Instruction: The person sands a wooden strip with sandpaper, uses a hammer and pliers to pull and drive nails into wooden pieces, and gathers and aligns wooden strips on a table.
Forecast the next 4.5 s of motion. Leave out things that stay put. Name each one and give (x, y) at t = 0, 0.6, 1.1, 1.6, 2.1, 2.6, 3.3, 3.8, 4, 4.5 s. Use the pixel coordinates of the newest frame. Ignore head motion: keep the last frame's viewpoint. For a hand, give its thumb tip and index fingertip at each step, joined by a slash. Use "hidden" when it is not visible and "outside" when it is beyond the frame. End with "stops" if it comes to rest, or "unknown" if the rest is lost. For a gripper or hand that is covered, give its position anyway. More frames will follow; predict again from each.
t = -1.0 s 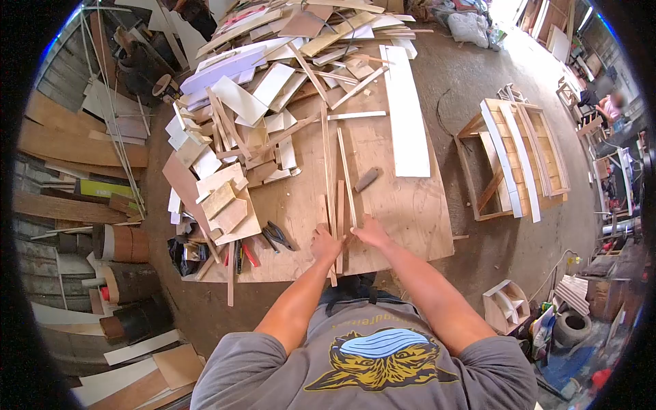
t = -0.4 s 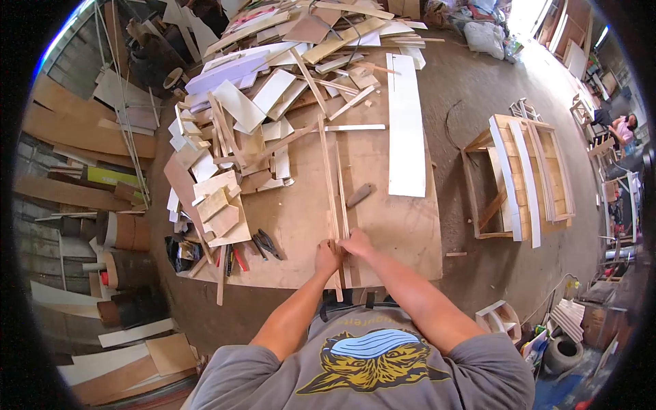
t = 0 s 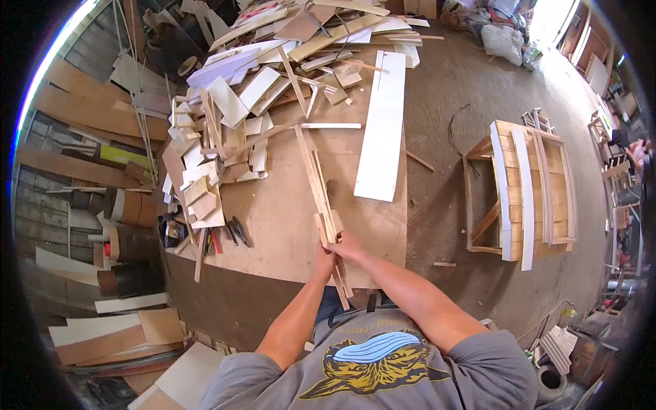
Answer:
bundle of wooden strips: (323, 210) (344, 241) (344, 261) (347, 147) (312, 103) (284, 90) (315, 48) (305, 15) (299, 9) outside
U-shaped wooden strip frame: (295, 84) (295, 84) (295, 84) (295, 84) (295, 84) (296, 82) (304, 37) (301, 6) outside outside
left hand: (337, 245)/(332, 241) (364, 266)/(366, 264) (378, 286)/(367, 281) (398, 175)/(382, 171) (373, 133)/(363, 134) (356, 117)/(342, 115) (384, 69)/(373, 70) (358, 34)/(349, 33) (349, 27)/(340, 26) (338, 10)/(329, 11)
right hand: (325, 245)/(338, 237) (352, 276)/(360, 265) (372, 298)/(369, 275) (394, 163)/(382, 143) (347, 103)/(332, 78) (318, 92)/(318, 91) (365, 25)/(354, 22) outside outside outside

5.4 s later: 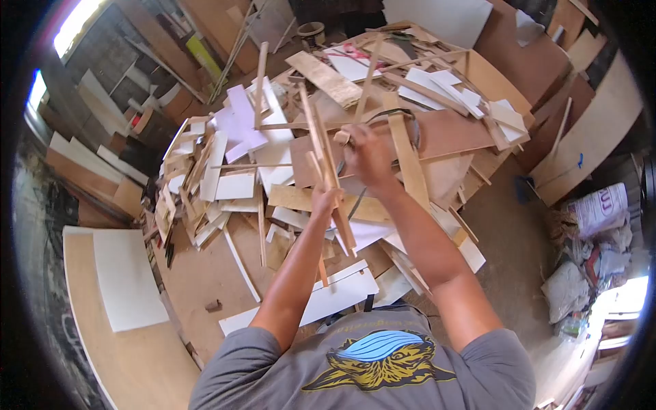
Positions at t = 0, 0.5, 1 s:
bundle of wooden strips: (325, 164) (332, 172) (348, 173)
left hand: (341, 191)/(334, 187) (350, 181)/(338, 179) (358, 186)/(357, 183)
right hand: (346, 143)/(345, 129) (367, 171)/(378, 157) (363, 234)/(373, 207)

